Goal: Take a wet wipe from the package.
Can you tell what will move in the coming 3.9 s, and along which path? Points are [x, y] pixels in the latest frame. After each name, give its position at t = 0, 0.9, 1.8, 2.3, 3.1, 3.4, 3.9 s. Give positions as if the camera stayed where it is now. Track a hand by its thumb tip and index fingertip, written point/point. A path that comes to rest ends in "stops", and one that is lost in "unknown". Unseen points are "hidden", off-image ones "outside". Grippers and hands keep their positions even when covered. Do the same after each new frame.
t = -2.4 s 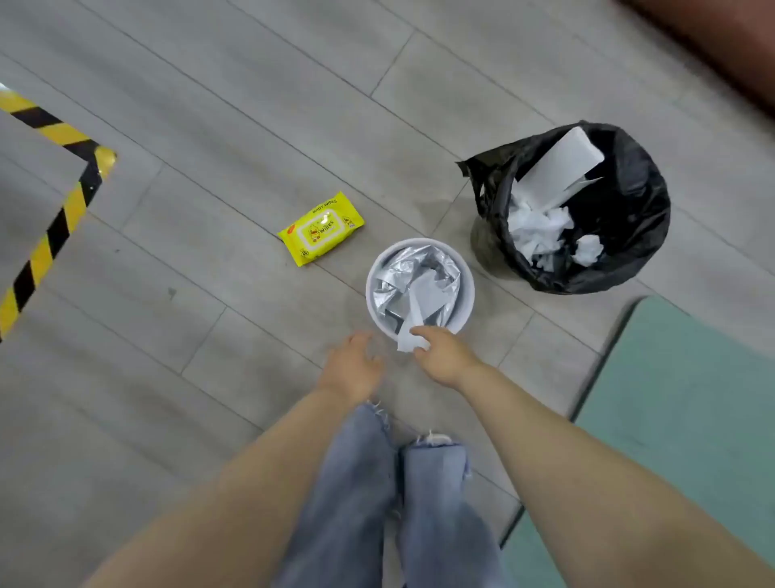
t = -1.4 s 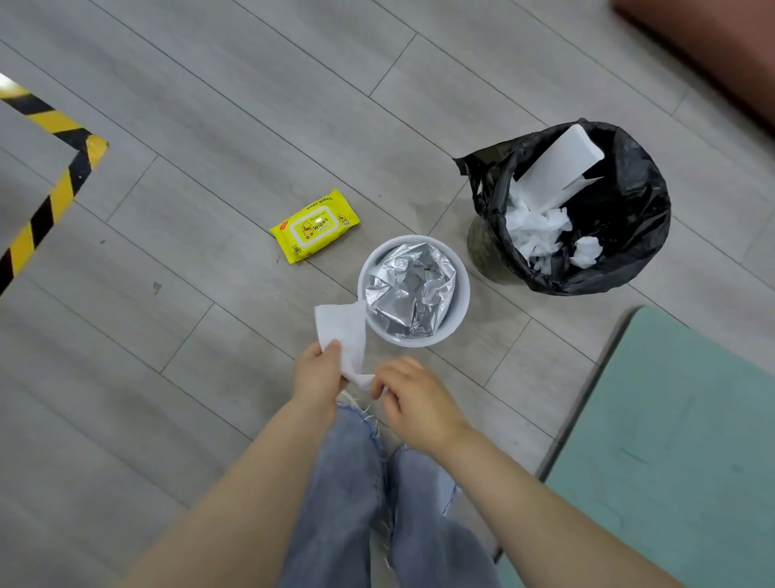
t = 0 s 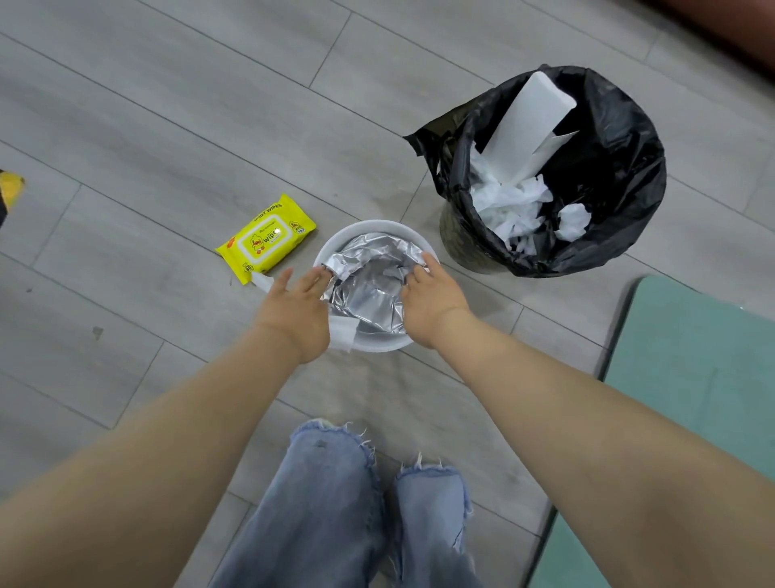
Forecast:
white wet wipe: [340, 331] [382, 407] [229, 366] [263, 330] [311, 308] [314, 307] [263, 316]
left hand: [321, 313]/[323, 297] [378, 422]/[404, 420] [78, 354]/[75, 350] [219, 279]/[224, 262] [265, 239]/[249, 226] [278, 243]/[251, 234] [249, 224]/[236, 246]
right hand: [408, 305]/[406, 288] [390, 440]/[384, 434] [257, 328]/[253, 308] [250, 284]/[256, 278] [268, 279]/[272, 247] [278, 290]/[272, 247] [272, 279]/[273, 247]

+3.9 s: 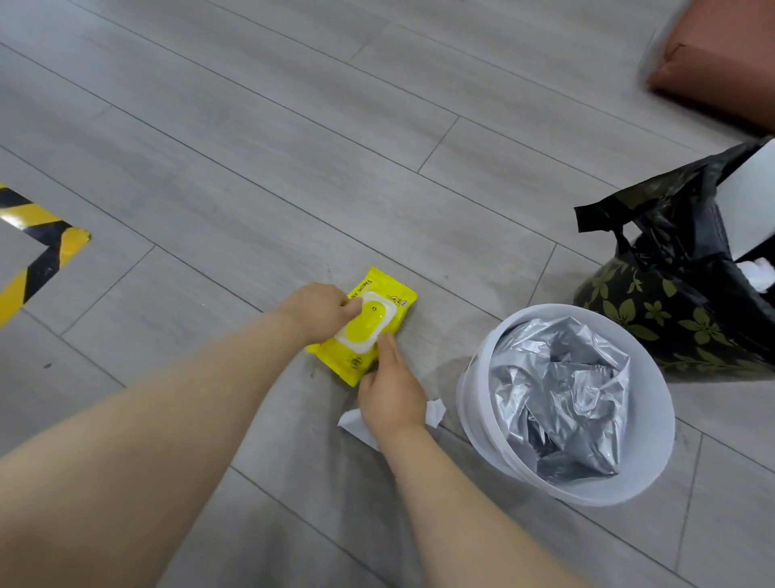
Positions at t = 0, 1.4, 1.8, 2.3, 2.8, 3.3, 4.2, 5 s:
yellow wet wipe package: [364, 325] [350, 356] [349, 365] [349, 364] [355, 368] [360, 373] [362, 370] [371, 376]
white wet wipe: [358, 424] [366, 415] [366, 411] [375, 411] [388, 417] [396, 425] [382, 448] [375, 488]
left hand: [359, 299]/[335, 325] [319, 366]/[341, 319] [321, 371]/[343, 325] [338, 392]/[339, 326] [355, 395]/[348, 329] [359, 402]/[354, 334] [365, 397]/[358, 335] [365, 385]/[367, 344]
right hand: [376, 371]/[379, 329] [359, 343]/[360, 327] [360, 338]/[362, 338] [358, 333]/[358, 334] [369, 342]/[367, 334] [362, 352]/[364, 344] [372, 367]/[376, 367] [378, 411]/[382, 417]

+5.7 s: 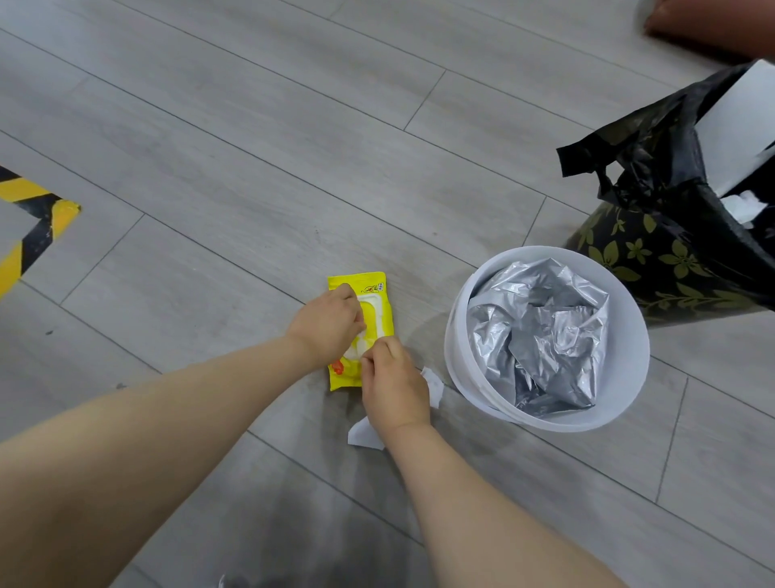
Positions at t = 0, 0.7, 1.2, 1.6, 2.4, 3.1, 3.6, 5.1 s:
yellow wet wipe package: [363, 329] [361, 326] [360, 326] [358, 321] [352, 313] [351, 305] [360, 314] [319, 308]
white wet wipe: [366, 433] [363, 433] [363, 433] [359, 422] [353, 387] [358, 350] [394, 266] [352, 372]
white wet wipe: hidden [356, 324] [353, 322] [351, 320] [356, 315] [365, 295] [425, 199] [409, 327]
left hand: [364, 315]/[357, 316] [346, 314]/[342, 320] [362, 309]/[341, 322] [348, 310]/[341, 326] [349, 341]/[344, 300] [339, 327]/[343, 292] [361, 339]/[348, 291] [288, 313]/[290, 317]
right hand: [367, 355]/[372, 359] [367, 351]/[372, 356] [366, 351]/[370, 356] [366, 350]/[365, 344] [358, 310]/[362, 327] [384, 286]/[382, 293] [459, 199]/[467, 213] [335, 327]/[310, 303]

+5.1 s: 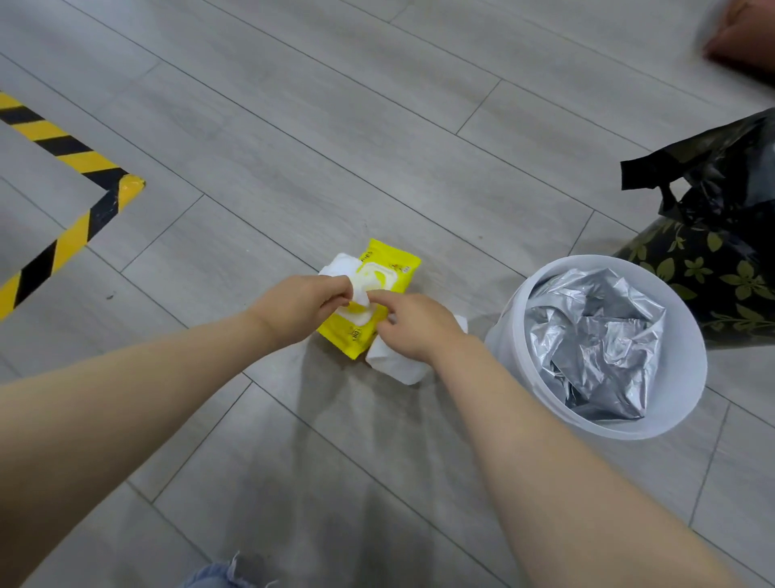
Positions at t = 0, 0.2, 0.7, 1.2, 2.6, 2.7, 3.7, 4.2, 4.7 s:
yellow wet wipe package: [369, 297] [351, 322] [347, 318] [352, 321] [372, 300] stops
white wet wipe: [397, 363] [401, 383] [377, 348] [392, 387] [392, 366] [388, 372] [375, 313] [535, 333] hidden
white wet wipe: [457, 324] [450, 329] [450, 331] [442, 344] [449, 328] [446, 336] [393, 238] [456, 62] hidden
left hand: [345, 298]/[342, 303] [339, 306]/[331, 305] [326, 308]/[324, 305] [334, 309]/[330, 308] [327, 283]/[341, 266] [324, 277]/[317, 252] [383, 256]/[388, 242] outside unknown
right hand: [385, 317]/[361, 292] [374, 342]/[352, 318] [386, 312]/[373, 291] [364, 337]/[344, 309] [388, 319]/[369, 303] [389, 328]/[372, 304] [399, 260]/[406, 240] [535, 176]/[555, 73] unknown

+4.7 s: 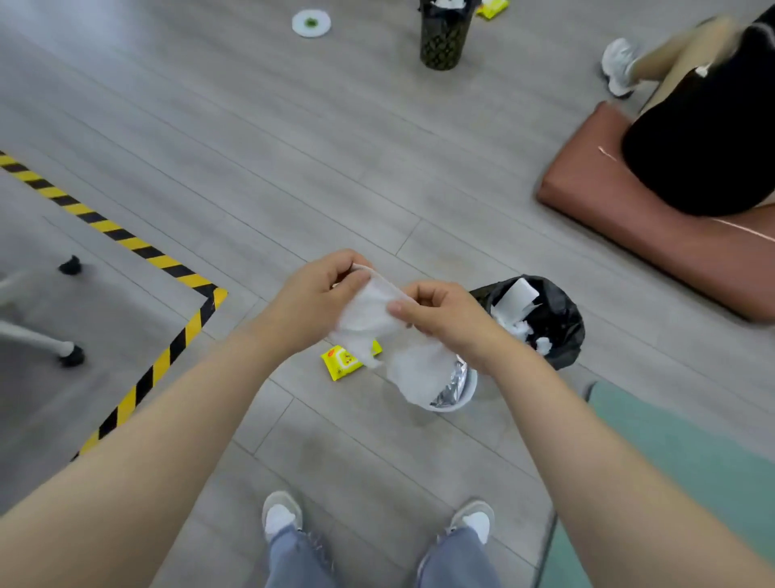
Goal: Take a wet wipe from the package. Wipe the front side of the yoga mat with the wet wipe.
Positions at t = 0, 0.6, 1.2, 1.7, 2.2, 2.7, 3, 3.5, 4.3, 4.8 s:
white wet wipe: [421, 370] [729, 487] hidden hidden hidden hidden hidden hidden hidden hidden
white wet wipe: [366, 315] [477, 249] hidden hidden hidden hidden hidden hidden outside outside
left hand: [364, 272]/[371, 284] [486, 227]/[518, 221] unknown
right hand: [389, 309]/[400, 318] [754, 436]/outside unknown

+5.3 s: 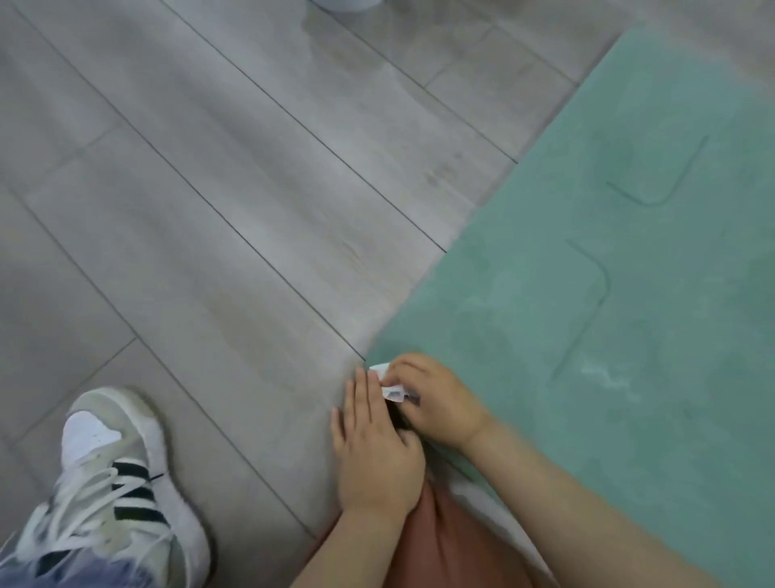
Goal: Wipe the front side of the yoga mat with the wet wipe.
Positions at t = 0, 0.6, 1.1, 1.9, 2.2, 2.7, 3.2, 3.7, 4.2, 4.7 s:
white wet wipe: [389, 383] [432, 269] [528, 196] [395, 424] [583, 216] [542, 250] [480, 357] [493, 468] [509, 446] [515, 447]
left hand: [399, 433]/[375, 384] [385, 431]/[367, 371] [382, 428]/[368, 370] [386, 427]/[361, 370] [382, 427]/[362, 367] [383, 428]/[364, 369] [383, 428]/[365, 370] [383, 428]/[364, 372] [381, 428]/[366, 368] [413, 410]/[388, 353]
right hand: [397, 391]/[388, 385] [446, 277]/[437, 272] [527, 208]/[523, 206] [413, 429]/[412, 425] [588, 217]/[584, 221] [545, 251]/[545, 241] [483, 346]/[474, 339] [505, 455]/[491, 445] [525, 440]/[518, 431] [533, 450]/[523, 432]

